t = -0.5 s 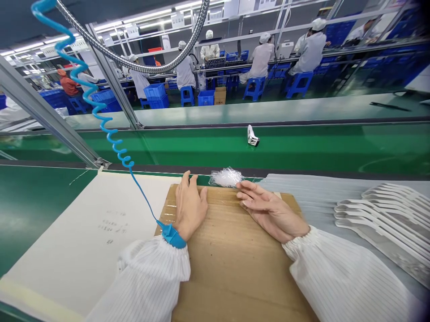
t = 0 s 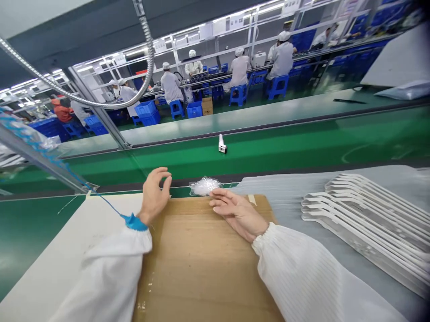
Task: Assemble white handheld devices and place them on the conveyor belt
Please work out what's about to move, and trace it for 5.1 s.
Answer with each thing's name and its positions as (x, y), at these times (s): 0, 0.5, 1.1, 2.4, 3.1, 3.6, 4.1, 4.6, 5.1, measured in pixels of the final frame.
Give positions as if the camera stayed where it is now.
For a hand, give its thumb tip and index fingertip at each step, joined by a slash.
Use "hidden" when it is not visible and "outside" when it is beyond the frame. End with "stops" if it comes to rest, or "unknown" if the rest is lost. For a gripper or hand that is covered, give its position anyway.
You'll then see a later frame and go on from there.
white device body with green circuit board: (222, 144) (221, 141) (184, 148) (158, 194) (157, 194) (159, 197) (193, 208) (174, 204) (180, 197)
white device front cover: (353, 246) (353, 246) (353, 246) (353, 246) (353, 246) (350, 240) (346, 233) (207, 204) (211, 196)
left hand: (170, 177)/(172, 175) (221, 143)/(220, 144) (181, 134)/(182, 141) (177, 191)/(181, 188) (174, 192)/(177, 188) (185, 196)/(186, 191) (211, 222)/(212, 200) (199, 202)/(198, 198) (193, 199)/(197, 189)
right hand: (215, 210)/(214, 192) (216, 208)/(214, 193) (214, 203)/(212, 191) (208, 182)/(212, 187) (205, 181)/(208, 184) (294, 208)/(306, 211) (316, 212)/(339, 218) (197, 193)/(202, 181) (206, 197)/(205, 184)

